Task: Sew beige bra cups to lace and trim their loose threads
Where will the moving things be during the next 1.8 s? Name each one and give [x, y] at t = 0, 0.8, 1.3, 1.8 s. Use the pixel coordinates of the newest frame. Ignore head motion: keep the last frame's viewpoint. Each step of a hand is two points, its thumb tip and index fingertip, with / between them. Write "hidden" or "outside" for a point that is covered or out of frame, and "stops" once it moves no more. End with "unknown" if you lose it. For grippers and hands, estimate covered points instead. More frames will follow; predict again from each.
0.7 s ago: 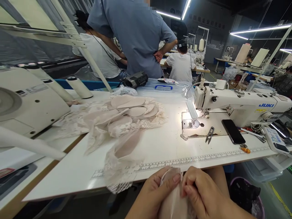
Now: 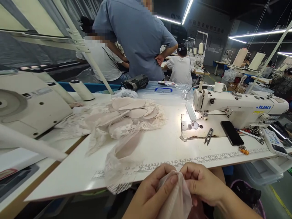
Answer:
beige bra cup with lace: [177, 198] [169, 197] [176, 198] [179, 179]
left hand: [182, 174]/[178, 184] [177, 173]/[172, 181] [171, 175]/[170, 167] [181, 170]/[181, 163]
right hand: [180, 182]/[179, 182] [195, 166]/[196, 168] [190, 192]/[185, 181] [188, 189]/[182, 177]

